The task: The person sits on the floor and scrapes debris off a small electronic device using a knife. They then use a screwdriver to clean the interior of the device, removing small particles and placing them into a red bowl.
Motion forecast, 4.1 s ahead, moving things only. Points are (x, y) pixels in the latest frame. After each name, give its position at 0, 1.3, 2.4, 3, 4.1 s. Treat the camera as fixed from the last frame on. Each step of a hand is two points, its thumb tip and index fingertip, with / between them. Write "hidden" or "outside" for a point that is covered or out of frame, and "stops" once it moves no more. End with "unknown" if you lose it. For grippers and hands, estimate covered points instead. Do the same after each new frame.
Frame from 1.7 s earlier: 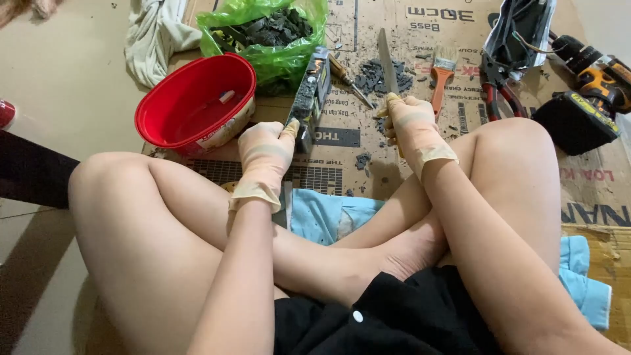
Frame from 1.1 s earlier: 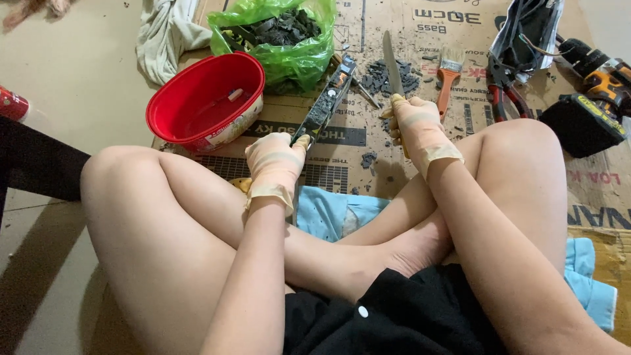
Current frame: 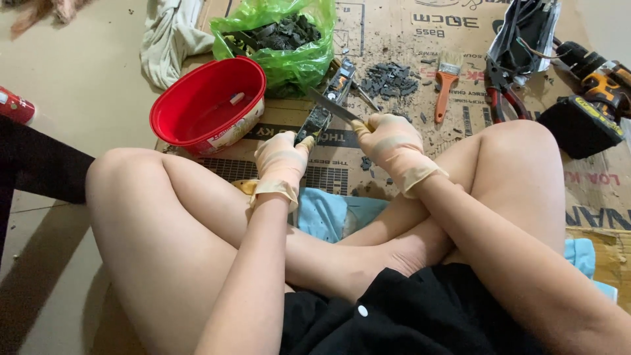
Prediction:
yellow-handled knife: (353, 121) (353, 128) (339, 134) (345, 128) (347, 123)
right hand: (353, 123)/(364, 133) (351, 127)/(358, 134) (341, 137)/(355, 138) (346, 130)/(357, 139) (349, 129)/(358, 138)

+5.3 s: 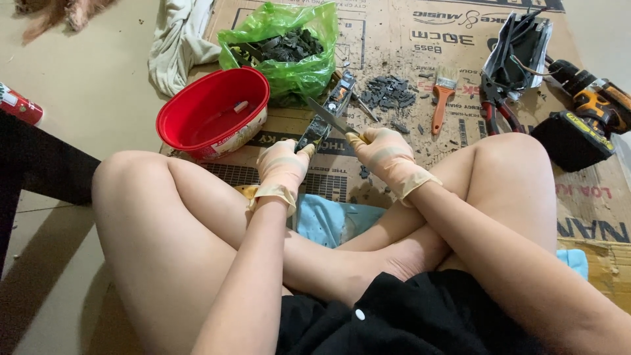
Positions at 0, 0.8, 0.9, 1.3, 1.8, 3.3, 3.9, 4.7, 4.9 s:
yellow-handled knife: (348, 133) (342, 138) (335, 142) (344, 137) (343, 138) (343, 140) (343, 138) (340, 140) (344, 138)
right hand: (348, 137)/(358, 147) (344, 142)/(358, 145) (338, 148)/(353, 149) (343, 142)/(356, 146) stops

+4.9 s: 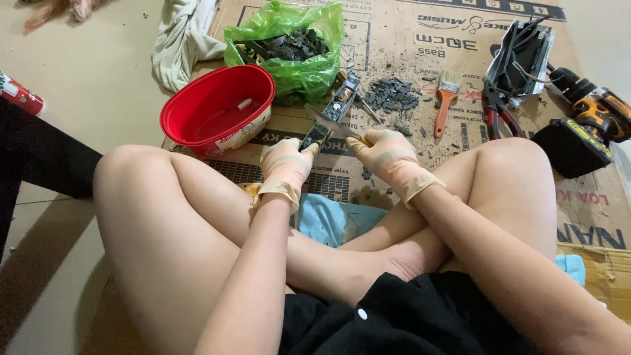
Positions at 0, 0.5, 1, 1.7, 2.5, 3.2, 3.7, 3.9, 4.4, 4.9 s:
yellow-handled knife: (348, 138) (348, 137) (342, 141) (348, 141) (351, 147) (343, 135) (341, 136) (342, 133) (331, 147) (337, 146)
right hand: (348, 141)/(361, 148) (348, 142)/(362, 149) (344, 146)/(357, 152) (347, 146)/(355, 155) (349, 152)/(359, 161) (343, 138)/(350, 148) (341, 138)/(350, 153) (343, 136)/(353, 151) (333, 151)/(349, 160) (337, 150)/(353, 158)

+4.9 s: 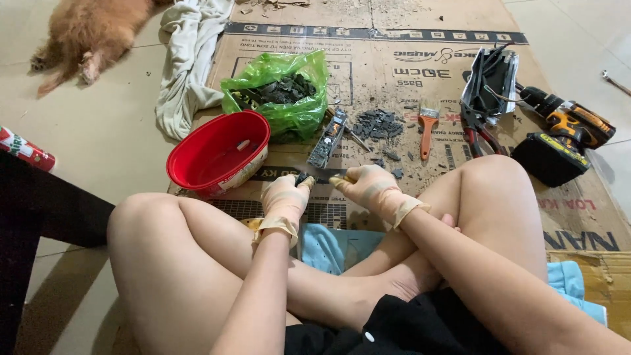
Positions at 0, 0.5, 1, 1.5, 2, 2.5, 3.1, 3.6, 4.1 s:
yellow-handled knife: (330, 177) (337, 168) (337, 169) (337, 170) (336, 170) (336, 172) (342, 164) stops
right hand: (331, 182)/(346, 187) (336, 172)/(350, 177) (336, 174)/(351, 180) (338, 176)/(350, 186) (336, 172)/(352, 182) (334, 175)/(347, 181) (341, 167)/(353, 177) stops

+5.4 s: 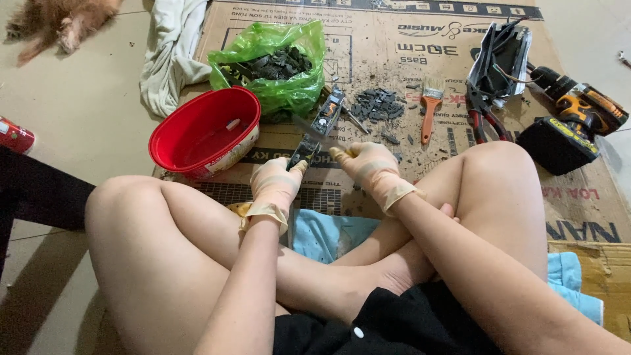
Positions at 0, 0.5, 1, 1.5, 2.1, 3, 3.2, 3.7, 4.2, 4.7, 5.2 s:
yellow-handled knife: (332, 148) (339, 143) (328, 154) (328, 149) (340, 144) (342, 143) (352, 137) (336, 146) (361, 130) (370, 130) (348, 156)
right hand: (332, 152)/(342, 157) (337, 146)/(345, 157) (325, 159)/(345, 168) (327, 153)/(343, 164) (337, 147)/(346, 157) (338, 148)/(347, 159) (347, 141)/(358, 156) (336, 150)/(349, 161) (347, 139)/(353, 138) (365, 143)/(366, 143) (352, 168)/(354, 167)

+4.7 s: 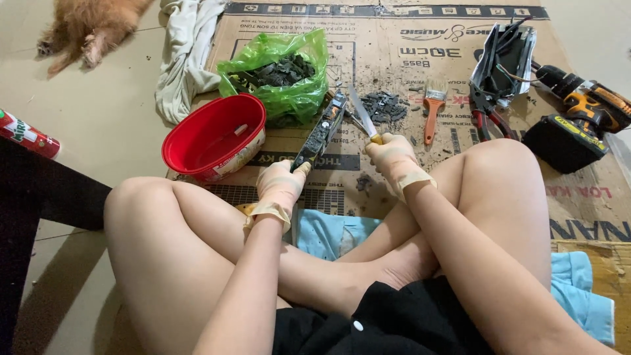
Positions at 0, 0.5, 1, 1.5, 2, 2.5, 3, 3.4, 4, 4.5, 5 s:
yellow-handled knife: (373, 133) (351, 159) (353, 151) (362, 146) (366, 148) (359, 152) (361, 151) (361, 152) (349, 161) (357, 155) (353, 160)
right hand: (367, 145)/(369, 146) (354, 170)/(357, 169) (360, 165)/(356, 163) (363, 158)/(362, 160) (366, 158)/(367, 159) (356, 164)/(363, 163) (356, 162)/(359, 162) (355, 163)/(362, 164) (350, 173)/(358, 172) (353, 167)/(359, 167) (354, 173)/(360, 173)

